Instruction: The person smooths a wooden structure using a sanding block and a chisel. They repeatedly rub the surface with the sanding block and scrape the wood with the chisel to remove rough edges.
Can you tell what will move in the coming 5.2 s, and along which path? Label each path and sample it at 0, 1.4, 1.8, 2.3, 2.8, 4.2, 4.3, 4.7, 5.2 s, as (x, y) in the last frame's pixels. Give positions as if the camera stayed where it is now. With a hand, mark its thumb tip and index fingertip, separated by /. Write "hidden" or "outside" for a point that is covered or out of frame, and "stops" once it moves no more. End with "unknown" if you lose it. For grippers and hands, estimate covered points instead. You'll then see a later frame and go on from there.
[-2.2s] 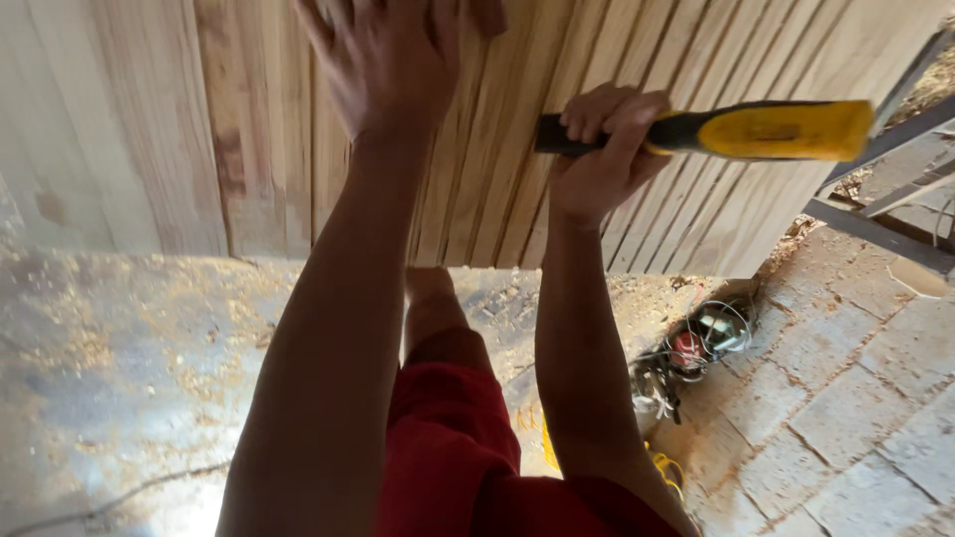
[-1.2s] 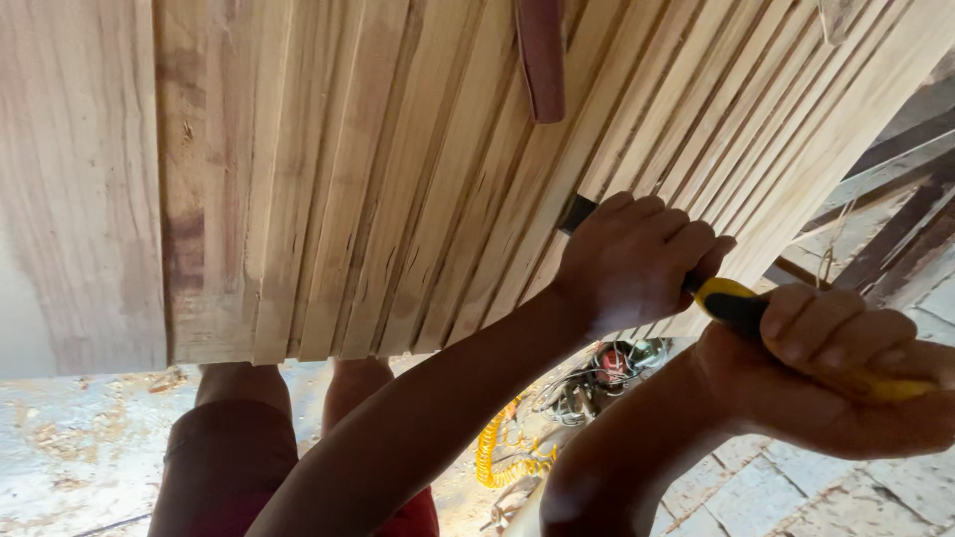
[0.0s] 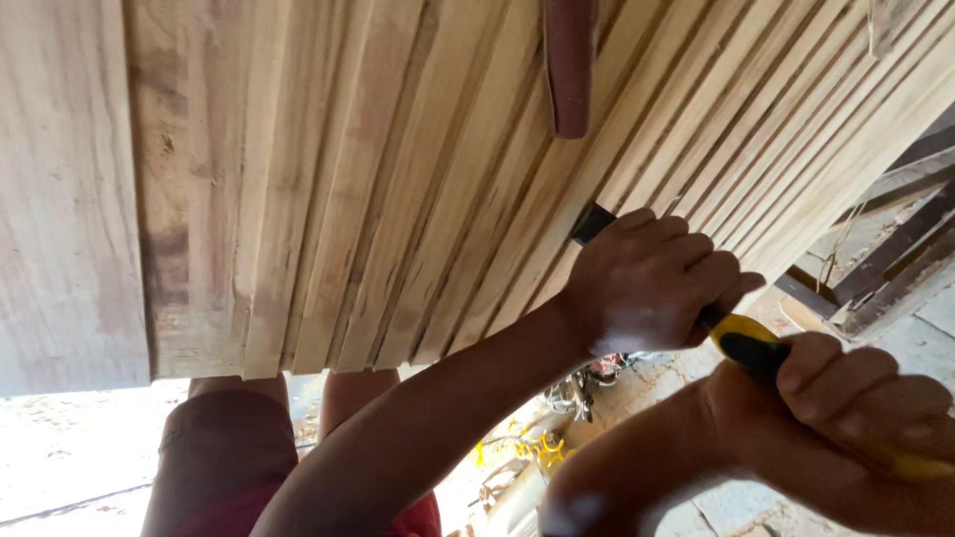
chisel with yellow and black handle: (716, 322) (749, 310) (748, 314) (740, 302) (770, 283) (668, 353) (675, 354) (653, 345) (667, 335)
left hand: (754, 294)/(705, 296) (762, 296)/(758, 283) (776, 302)/(766, 288) (757, 286)/(754, 268) (760, 274)/(768, 252) (678, 338)/(679, 323) (684, 342)/(679, 321) (659, 334)/(671, 314) (660, 333)/(662, 308)
right hand: outside/(885, 430) outside/(944, 402) outside/(920, 423) outside/(940, 393) outside (907, 513)/(819, 455) (912, 510)/(810, 452) (887, 486)/(803, 439) (878, 471)/(820, 426)

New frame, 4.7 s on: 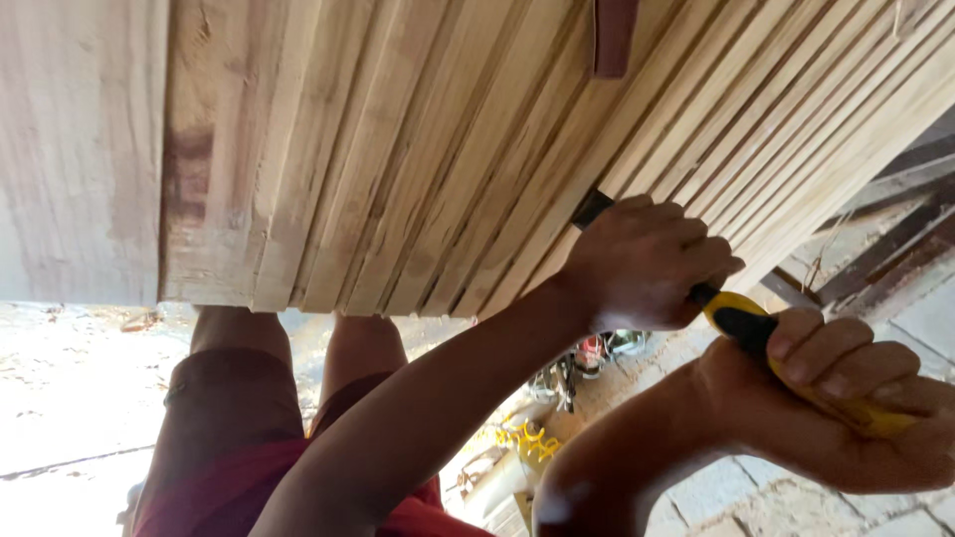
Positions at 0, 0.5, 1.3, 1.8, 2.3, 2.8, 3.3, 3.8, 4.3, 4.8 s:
chisel with yellow and black handle: (707, 298) (719, 294) (684, 312) (696, 298) (690, 303) (679, 321) (665, 308) (662, 282) (673, 275) (670, 271)
left hand: (714, 288)/(731, 265) (714, 289)/(720, 261) (694, 292)/(711, 272) (689, 297)/(700, 270) (689, 294)/(690, 271) (680, 308)/(683, 287) (663, 303)/(664, 286) (679, 272)/(682, 254) (688, 252)/(687, 249) (673, 276)/(677, 255)
right hand: outside/(869, 394) (944, 436)/(883, 386) (910, 464)/(844, 410) (892, 430)/(833, 393) (893, 418)/(828, 388) (875, 434)/(811, 394) (845, 410)/(798, 385) (874, 393)/(814, 363) (896, 381)/(833, 352) (881, 356)/(834, 341)

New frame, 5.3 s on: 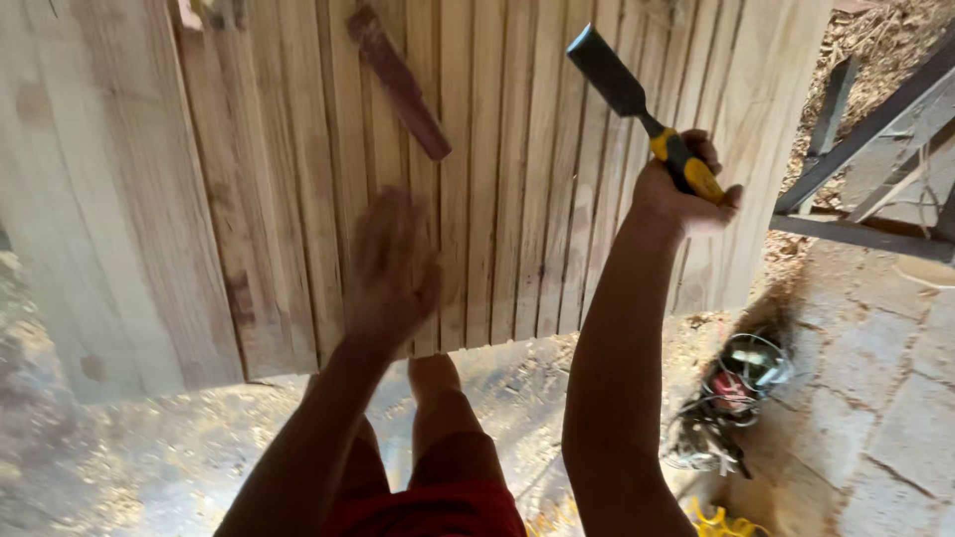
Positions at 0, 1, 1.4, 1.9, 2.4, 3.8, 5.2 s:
chisel with yellow and black handle: (651, 125) (619, 154) stops
reddish-brown sanding block: (398, 84) (494, 339) (466, 335) (475, 316) (478, 313) hidden hidden
left hand: (433, 249)/(420, 197) (371, 288)/(353, 243) (369, 197)/(327, 131) (381, 168)/(337, 95) (381, 156)/(337, 87) (385, 155)/(344, 74) (381, 147)/(340, 64)
right hand: (740, 193)/(718, 178) (490, 351)/(500, 334) (464, 338)/(484, 323) (471, 314)/(482, 297) (474, 307)/(482, 290) (479, 205)/(489, 183) (476, 159)/(492, 133)

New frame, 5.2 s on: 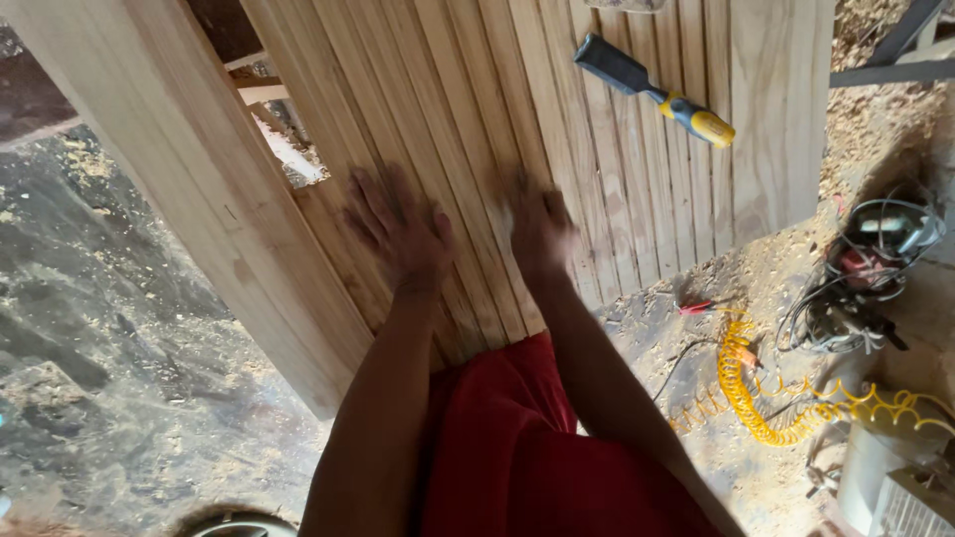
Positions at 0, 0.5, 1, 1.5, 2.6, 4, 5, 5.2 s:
reddish-brown sanding block: hidden (519, 156) (557, 294) (553, 280) (551, 263) hidden hidden hidden
left hand: (440, 209)/(390, 170) (444, 210)/(394, 169) (445, 220)/(395, 179) (445, 222)/(394, 181) (444, 215)/(394, 173) (440, 210)/(393, 172) (472, 242)/(440, 197) (475, 238)/(443, 190)
right hand: (517, 184)/(521, 160) (514, 156)/(513, 128) (548, 276)/(554, 260) (549, 272)/(551, 255) (543, 245)/(548, 226) (522, 185)/(523, 156) (528, 187)/(526, 167) (530, 177)/(525, 149)

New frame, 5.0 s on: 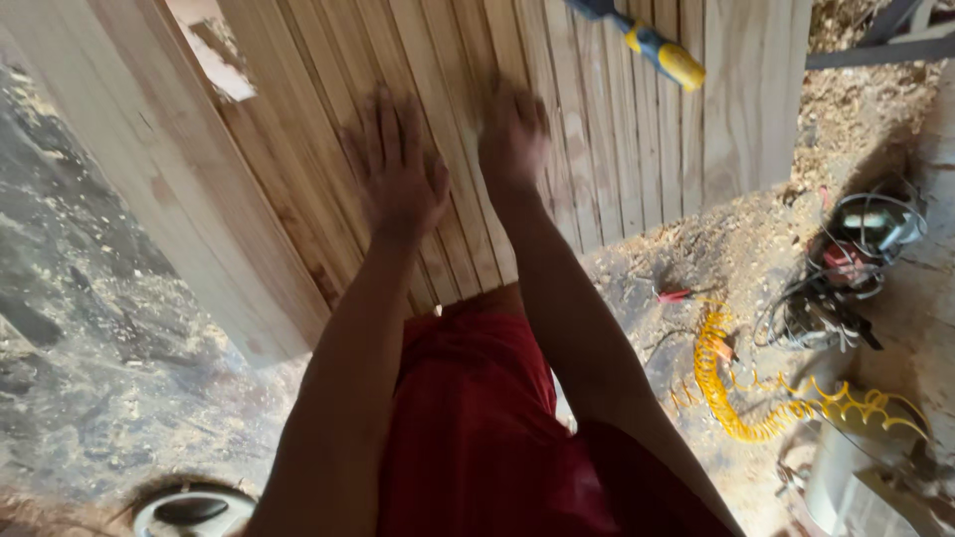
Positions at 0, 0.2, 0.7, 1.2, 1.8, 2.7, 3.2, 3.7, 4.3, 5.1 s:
reddish-brown sanding block: hidden hidden hidden (504, 89) (501, 74) (498, 52) hidden hidden hidden hidden
left hand: (439, 159)/(409, 100) (442, 154)/(413, 93) (440, 147)/(412, 86) (442, 141)/(415, 77) (440, 133)/(412, 73) (441, 140)/(414, 80) stops
right hand: (500, 107)/(499, 84) (502, 92)/(499, 59) (494, 70)/(499, 49) (501, 75)/(509, 59) (493, 22)/outside (493, 45)/(498, 24) (489, 23)/(494, 4) outside (492, 64)/(493, 32) (496, 84)/(486, 54)

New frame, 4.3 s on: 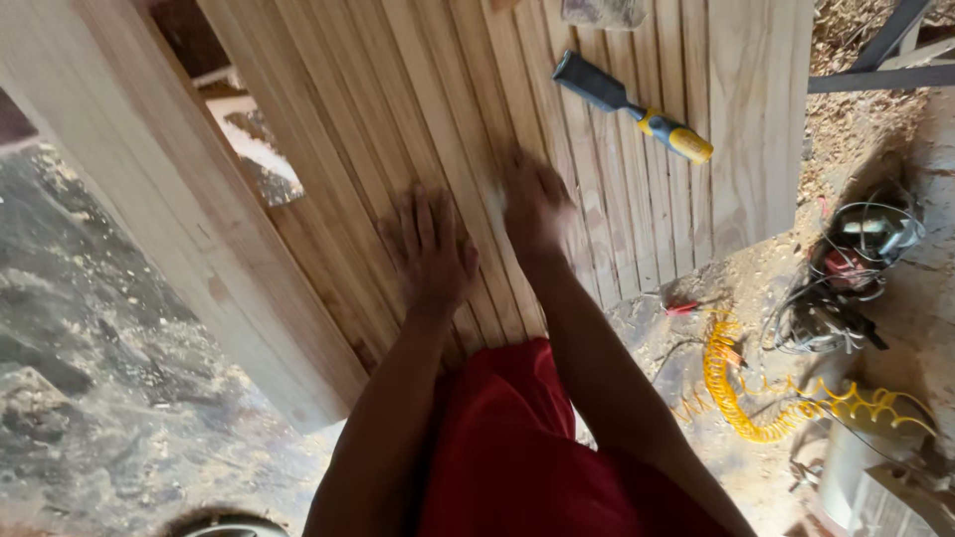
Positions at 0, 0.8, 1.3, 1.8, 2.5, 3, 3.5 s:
reddish-brown sanding block: hidden hidden (485, 37) (489, 76) (552, 256) (584, 346) (632, 331)
left hand: (470, 232)/(443, 184) (467, 235)/(439, 187) (467, 235)/(438, 189) (466, 232)/(435, 188) (462, 228)/(435, 183) (476, 217)/(447, 172) (538, 199)/(535, 152)
right hand: (517, 165)/(516, 138) (523, 185)/(512, 162) (494, 86)/(493, 57) (492, 103)/(490, 71) (502, 130)/(499, 105) (586, 344)/(582, 330) (629, 331)/(632, 319)

